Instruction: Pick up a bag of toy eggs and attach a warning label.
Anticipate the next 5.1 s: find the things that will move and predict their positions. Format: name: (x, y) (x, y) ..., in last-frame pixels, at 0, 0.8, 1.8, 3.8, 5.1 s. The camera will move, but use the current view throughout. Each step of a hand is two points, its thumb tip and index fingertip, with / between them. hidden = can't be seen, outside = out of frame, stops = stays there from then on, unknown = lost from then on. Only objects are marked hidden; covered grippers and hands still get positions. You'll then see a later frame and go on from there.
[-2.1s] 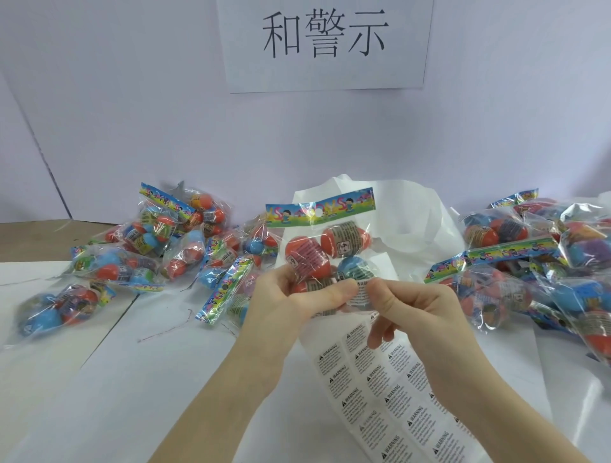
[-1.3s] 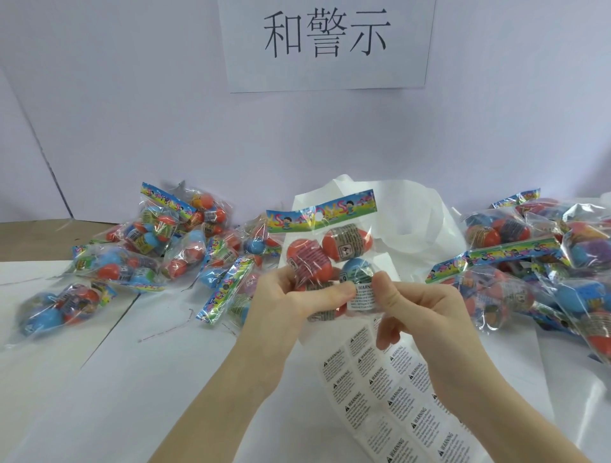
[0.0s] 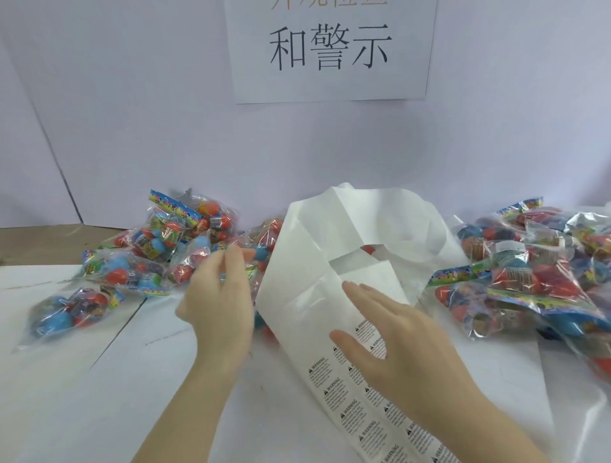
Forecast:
clear bag of toy eggs: (260, 310) (257, 297) (361, 280) hidden (349, 249)
sheet of warning labels: (351, 382) (355, 383) (381, 397) stops
left hand: (231, 244)/(259, 259) (276, 286)/(228, 266) (345, 264)/(316, 236) unknown
right hand: (332, 331)/(340, 285) (303, 417)/(297, 316) (394, 272)/(359, 283) unknown

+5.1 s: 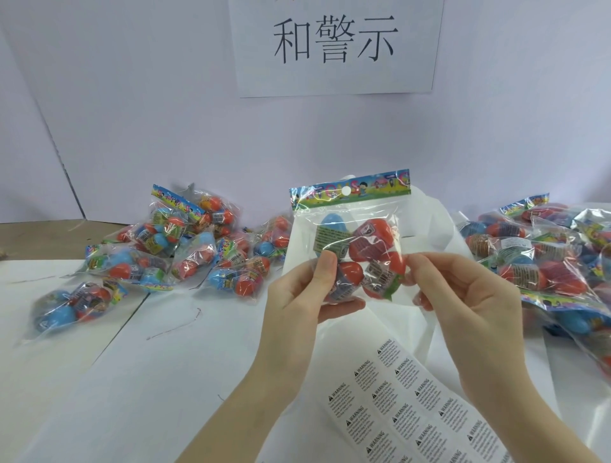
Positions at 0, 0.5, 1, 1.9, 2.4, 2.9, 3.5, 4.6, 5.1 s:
clear bag of toy eggs: (355, 243) (360, 246) (351, 237) (385, 237) (377, 241) (373, 244) (359, 247) (291, 237) (305, 237)
sheet of warning labels: (390, 391) (390, 391) (390, 391) (390, 391) (390, 391) (390, 391) (390, 391) (399, 381) (390, 352)
left hand: (337, 253)/(366, 264) (339, 260)/(370, 277) (342, 248)/(370, 266) (352, 263)/(375, 260) (340, 258)/(353, 264) (351, 257)/(352, 278) (362, 258)/(355, 259) (332, 257)/(326, 249) (345, 261)/(347, 248)
right hand: (405, 258)/(401, 261) (409, 259)/(402, 279) (412, 261)/(400, 250) (417, 263)/(406, 247) (413, 267)/(402, 251) (403, 267)/(411, 252) (406, 270)/(400, 255) (376, 296)/(397, 292) (393, 284)/(395, 253)

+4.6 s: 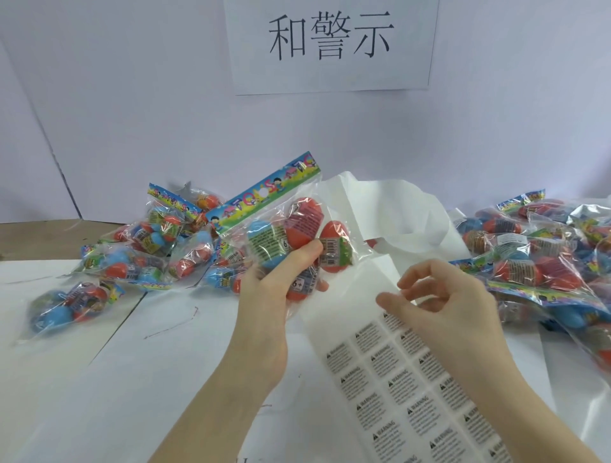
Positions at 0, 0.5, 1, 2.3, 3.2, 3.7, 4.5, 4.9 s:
clear bag of toy eggs: (286, 234) (301, 234) (297, 235) (290, 242) (286, 246) (323, 249) (333, 258) (330, 257)
sheet of warning labels: (396, 377) (387, 348) (371, 350) (371, 346) (346, 348) (360, 375) stops
small white warning label: hidden (397, 276) (385, 282) (380, 282) (402, 240) (423, 232) (446, 225) (443, 230)
left hand: (328, 254)/(323, 246) (341, 258)/(343, 245) (346, 260)/(343, 243) (331, 253)/(336, 240) (321, 251)/(314, 243) (349, 279)/(359, 268) (360, 284)/(367, 274) (369, 278)/(370, 269)
right hand: (373, 293)/(394, 289) (389, 281)/(391, 250) (379, 285)/(387, 262) (380, 274)/(382, 266) (386, 293)/(419, 254) (405, 286)/(424, 223) (384, 275)/(452, 229) (395, 280)/(449, 230)

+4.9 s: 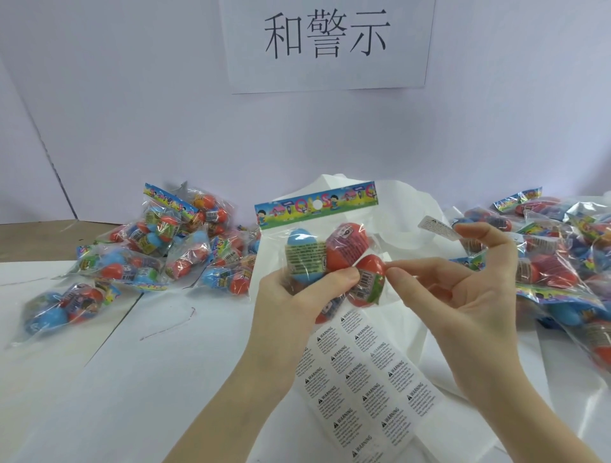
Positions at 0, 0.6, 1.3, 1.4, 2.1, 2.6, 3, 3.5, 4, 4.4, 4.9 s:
clear bag of toy eggs: (327, 256) (334, 249) (315, 243) (313, 241) (317, 243) (324, 242) (325, 243) (327, 242) (319, 240) (331, 246) (342, 254)
small white warning label: (439, 228) (445, 221) (424, 233) (422, 236) (400, 265) (391, 268) (389, 269) (388, 269) (382, 268) (384, 278) (398, 282)
left hand: (365, 277)/(367, 268) (385, 298)/(386, 270) (360, 286)/(356, 273) (363, 283)/(359, 264) (355, 276)/(352, 260) (368, 277)/(363, 265) (369, 279)/(367, 267) (389, 278)/(369, 263) (383, 268)/(365, 259) (380, 279)/(379, 268) (395, 294)/(392, 272)
right hand: (392, 279)/(446, 228) (379, 288)/(427, 215) (419, 261)/(433, 232) (414, 257)/(435, 234) (387, 278)/(403, 250) (376, 286)/(391, 253) (374, 286)/(391, 256) (380, 287)/(387, 259) (362, 285)/(375, 253) (369, 266)/(367, 242) (411, 253)/(379, 295)

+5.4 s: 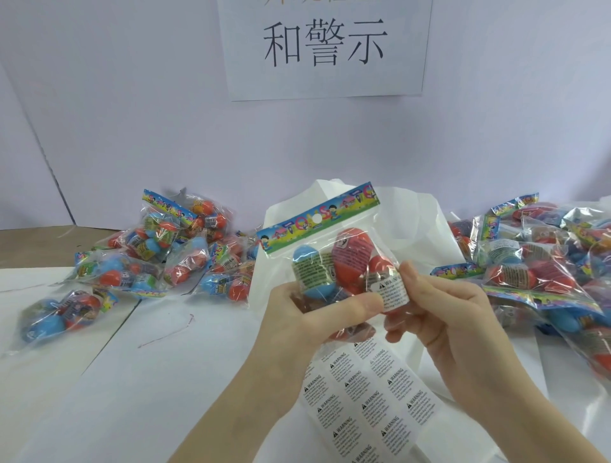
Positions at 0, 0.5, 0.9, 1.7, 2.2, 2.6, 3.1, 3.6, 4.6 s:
clear bag of toy eggs: (336, 262) (331, 265) (335, 266) (351, 272) (343, 300) (466, 160) (471, 216) stops
clear bag of toy eggs: (186, 263) (186, 263) (186, 263) (186, 263) (186, 263) (186, 263) (186, 263) (186, 252) (375, 288)
small white warning label: (390, 292) (379, 296) (383, 297) (397, 295) (376, 312) (444, 181) hidden hidden hidden
left hand: (393, 320)/(384, 295) (377, 313)/(371, 299) (378, 315)/(379, 294) (352, 289)/(351, 274) (300, 240)/(319, 280) (218, 241)/(258, 255) (231, 268)/(182, 251) (221, 252)/(196, 231) (388, 286)/(374, 287)
right hand: (407, 271)/(375, 309) (370, 265)/(352, 305) (401, 260)/(355, 303) (403, 268)/(372, 305) (349, 329)/(361, 335) (484, 219)/(439, 223) (371, 290)/(380, 255) (361, 304)/(360, 274) (349, 331)/(350, 292)

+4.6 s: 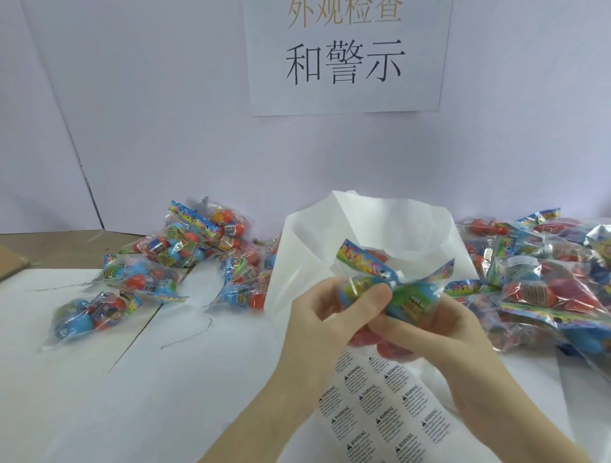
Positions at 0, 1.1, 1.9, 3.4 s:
clear bag of toy eggs: (391, 301) (380, 291) (356, 281) (360, 290)
left hand: (403, 299)/(389, 299) (405, 302)/(389, 313) (404, 311)/(392, 287) (387, 329)/(385, 292)
right hand: (364, 341)/(366, 303) (368, 334)/(378, 312) (360, 333)/(357, 279) (409, 278)/(421, 277)

